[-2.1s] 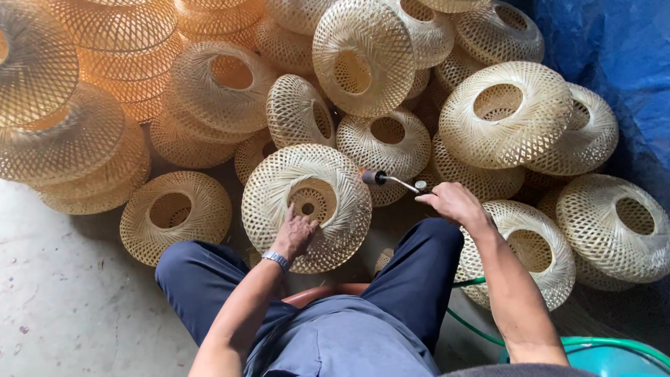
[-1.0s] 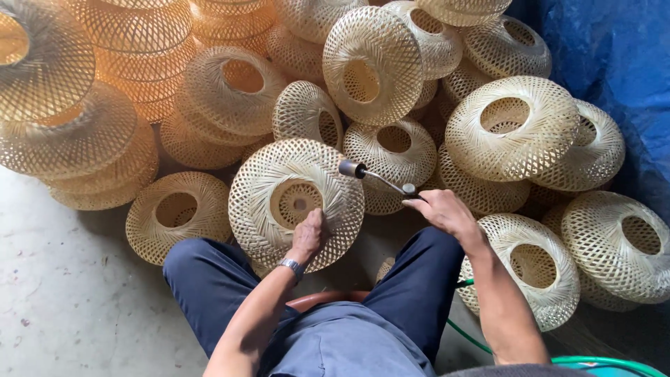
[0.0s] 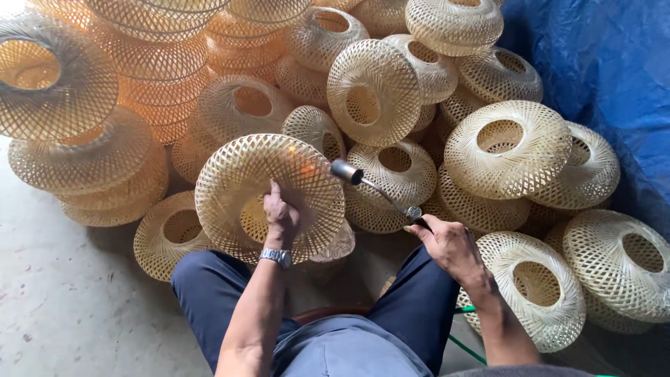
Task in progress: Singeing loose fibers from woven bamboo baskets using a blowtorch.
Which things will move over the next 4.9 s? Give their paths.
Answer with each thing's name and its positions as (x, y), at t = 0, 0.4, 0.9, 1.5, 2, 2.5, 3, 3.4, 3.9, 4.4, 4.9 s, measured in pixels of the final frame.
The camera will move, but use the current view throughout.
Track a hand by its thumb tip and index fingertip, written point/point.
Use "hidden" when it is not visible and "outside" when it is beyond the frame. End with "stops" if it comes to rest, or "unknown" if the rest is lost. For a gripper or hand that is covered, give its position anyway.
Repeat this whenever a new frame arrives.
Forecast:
round woven bamboo basket: (270, 198) (281, 192) (282, 192) (296, 192) (298, 193) (289, 198) (291, 202) (302, 207) (297, 209) (300, 205) (292, 194)
gas blowtorch with green hose: (394, 203) (367, 203) (367, 204) (370, 194) (357, 177) (356, 153) (350, 152) (346, 169) (350, 173) (359, 166) (373, 158)
left hand: (279, 191)/(280, 186) (296, 185)/(299, 183) (275, 182)/(277, 182) (282, 185)/(287, 184) (295, 188)/(294, 187) (297, 185)/(295, 187) (311, 193)/(303, 200) (319, 197)/(313, 191) (314, 198)/(304, 201) (324, 206)/(313, 204) (302, 195)/(305, 196)
right hand: (410, 229)/(414, 224) (392, 226)/(399, 223) (390, 229)/(398, 223) (383, 225)/(392, 219) (370, 205)/(384, 205) (372, 177)/(393, 173) (367, 175)/(387, 171) (367, 179)/(387, 174) (372, 182)/(387, 178) (380, 180)/(396, 176) (394, 183)/(401, 179)

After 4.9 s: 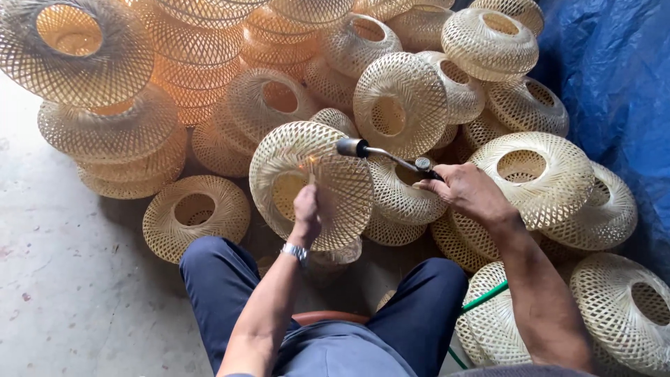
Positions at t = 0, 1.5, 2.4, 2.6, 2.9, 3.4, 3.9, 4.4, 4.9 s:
round woven bamboo basket: (311, 186) (289, 163) (295, 203) (298, 204) (293, 204) (288, 197) (285, 190) (280, 169) (274, 157)
gas blowtorch with green hose: (402, 161) (407, 164) (463, 146) (471, 146) (476, 141) (481, 143) (473, 150) (466, 163) (452, 176)
left hand: (321, 189)/(323, 190) (247, 167)/(260, 165) (254, 191)/(263, 183) (254, 191)/(270, 169) (273, 198)/(279, 174) (282, 227)/(280, 204) (275, 249)/(272, 226) (284, 199)/(285, 180) (280, 194)/(283, 181)
right hand: (420, 189)/(427, 186) (446, 187)/(444, 182) (498, 169)/(498, 174) (509, 172)/(506, 173) (514, 167)/(510, 169) (518, 170)/(516, 173) (506, 175)/(506, 179) (499, 191)/(496, 194) (481, 206)/(477, 204)

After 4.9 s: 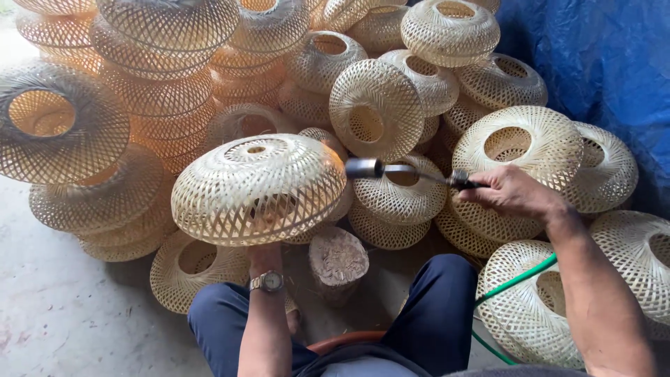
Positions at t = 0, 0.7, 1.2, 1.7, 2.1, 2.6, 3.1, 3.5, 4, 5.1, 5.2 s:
round woven bamboo basket: (259, 190) (266, 193) (266, 192) (269, 205) (270, 206) (282, 208) (282, 209) (280, 205) (277, 208) (263, 205) (259, 201)
gas blowtorch with green hose: (427, 175) (404, 159) (407, 189) (413, 154) (408, 159) (383, 149) (362, 176) (350, 184) (358, 186) (357, 204) (361, 211)
left hand: (273, 224)/(272, 210) (266, 242)/(271, 221) (253, 271)/(262, 249) (233, 289)/(251, 268) (227, 280)/(252, 258) (230, 236)/(259, 219) (230, 238)/(260, 220) (234, 220)/(254, 202) (231, 225)/(251, 208) (217, 219)/(237, 195) (214, 219)/(236, 195)
right hand: (461, 198)/(459, 196) (438, 185)/(440, 183) (447, 196)/(442, 194) (442, 177)/(445, 175) (436, 180)/(440, 181) (417, 171)/(414, 162) (401, 194)/(401, 184) (387, 207)/(387, 196) (394, 203)/(395, 197) (394, 222)/(394, 213) (400, 225)/(399, 217)

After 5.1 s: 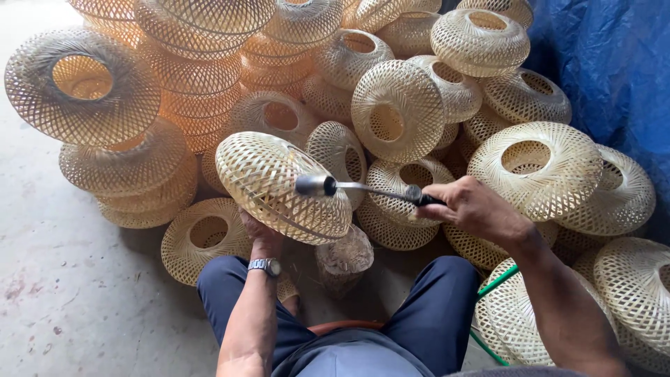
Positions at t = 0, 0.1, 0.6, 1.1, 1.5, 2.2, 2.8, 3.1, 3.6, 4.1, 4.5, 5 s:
round woven bamboo basket: (284, 187) (280, 184) (267, 186) (258, 182) (255, 174) (252, 157) (261, 161) (272, 171) (267, 188) (251, 171) (267, 178) (306, 196)
gas blowtorch with green hose: (381, 192) (385, 199) (397, 209) (398, 204) (392, 202) (385, 218) (415, 185) (397, 168) (447, 149) (427, 207) (426, 209) (413, 130)
left hand: (240, 196)/(260, 176) (237, 196)/(259, 176) (225, 202)/(244, 177) (223, 203)/(240, 181) (227, 205)/(246, 185) (226, 200)/(245, 184) (219, 200)/(243, 183) (225, 202)/(251, 186) (225, 254)/(254, 237) (227, 266)/(258, 250) (245, 210)/(274, 200) (252, 212)/(284, 203)
right hand: (417, 212)/(416, 205) (422, 216)/(421, 209) (433, 228)/(433, 221) (429, 233)/(429, 231) (425, 229)/(426, 224) (425, 239)/(422, 238) (442, 214)/(440, 210) (441, 196)/(434, 191) (480, 174)/(476, 177) (460, 227)/(455, 225) (461, 219)/(455, 222) (451, 154)/(449, 156)

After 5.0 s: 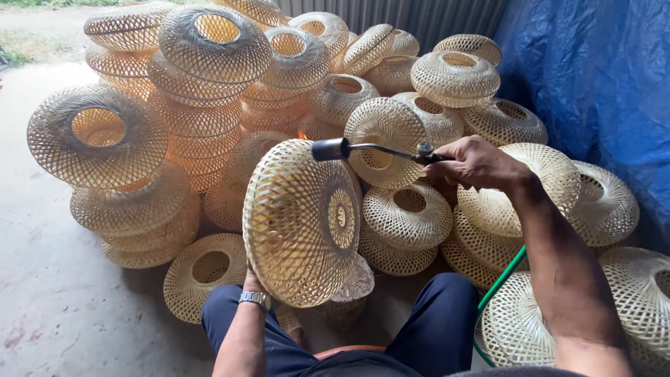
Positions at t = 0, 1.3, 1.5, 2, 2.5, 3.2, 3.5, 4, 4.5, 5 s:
round woven bamboo basket: (301, 222) (258, 194) (248, 193) (288, 214) (296, 227) (279, 208) (279, 212) (287, 212) (279, 202) (266, 185)
gas blowtorch with green hose: (393, 152) (399, 212) (414, 224) (431, 155) (436, 155) (406, 203) (390, 223) (415, 187) (395, 206) (407, 236)
left hand: (251, 240)/(280, 230) (247, 244)/(268, 229) (235, 233)/(259, 221) (228, 218)/(258, 210) (247, 213)/(265, 209) (234, 237)/(257, 215) (232, 231)/(252, 211) (228, 221)/(257, 209) (242, 193)/(252, 190) (212, 181)/(232, 168)
right hand: (428, 170)/(427, 173) (434, 228)/(432, 230) (446, 240)/(442, 240) (460, 177)/(459, 186) (469, 175)/(464, 182) (429, 223)/(431, 229) (424, 237)/(423, 244) (439, 211)/(440, 216) (431, 230)/(430, 235) (433, 254)/(440, 264)

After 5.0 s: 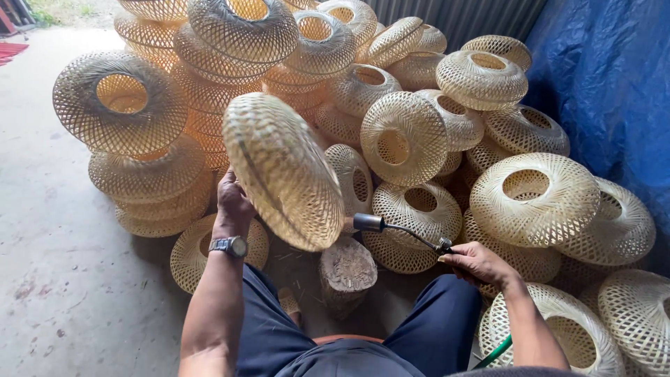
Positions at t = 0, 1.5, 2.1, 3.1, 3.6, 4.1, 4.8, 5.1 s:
round woven bamboo basket: (283, 172) (292, 183) (277, 183) (283, 192) (311, 205) (316, 247) (332, 248) (320, 240)
gas blowtorch with green hose: (419, 237) (401, 198) (394, 207) (397, 209) (409, 176) (421, 228) (429, 239) (442, 246)
left hand: (230, 162)/(251, 151) (311, 240)/(309, 212) (314, 234)/(305, 208) (322, 247)/(317, 211) (312, 253)/(316, 239) (312, 269)/(316, 246) (365, 262)/(354, 259) (343, 262)/(336, 253)
right hand: (444, 257)/(449, 268) (424, 219)/(424, 218) (417, 231)/(420, 229) (420, 227)/(425, 226) (418, 201)/(429, 202) (433, 244)/(453, 253) (448, 261)/(454, 273) (460, 267)/(467, 273)

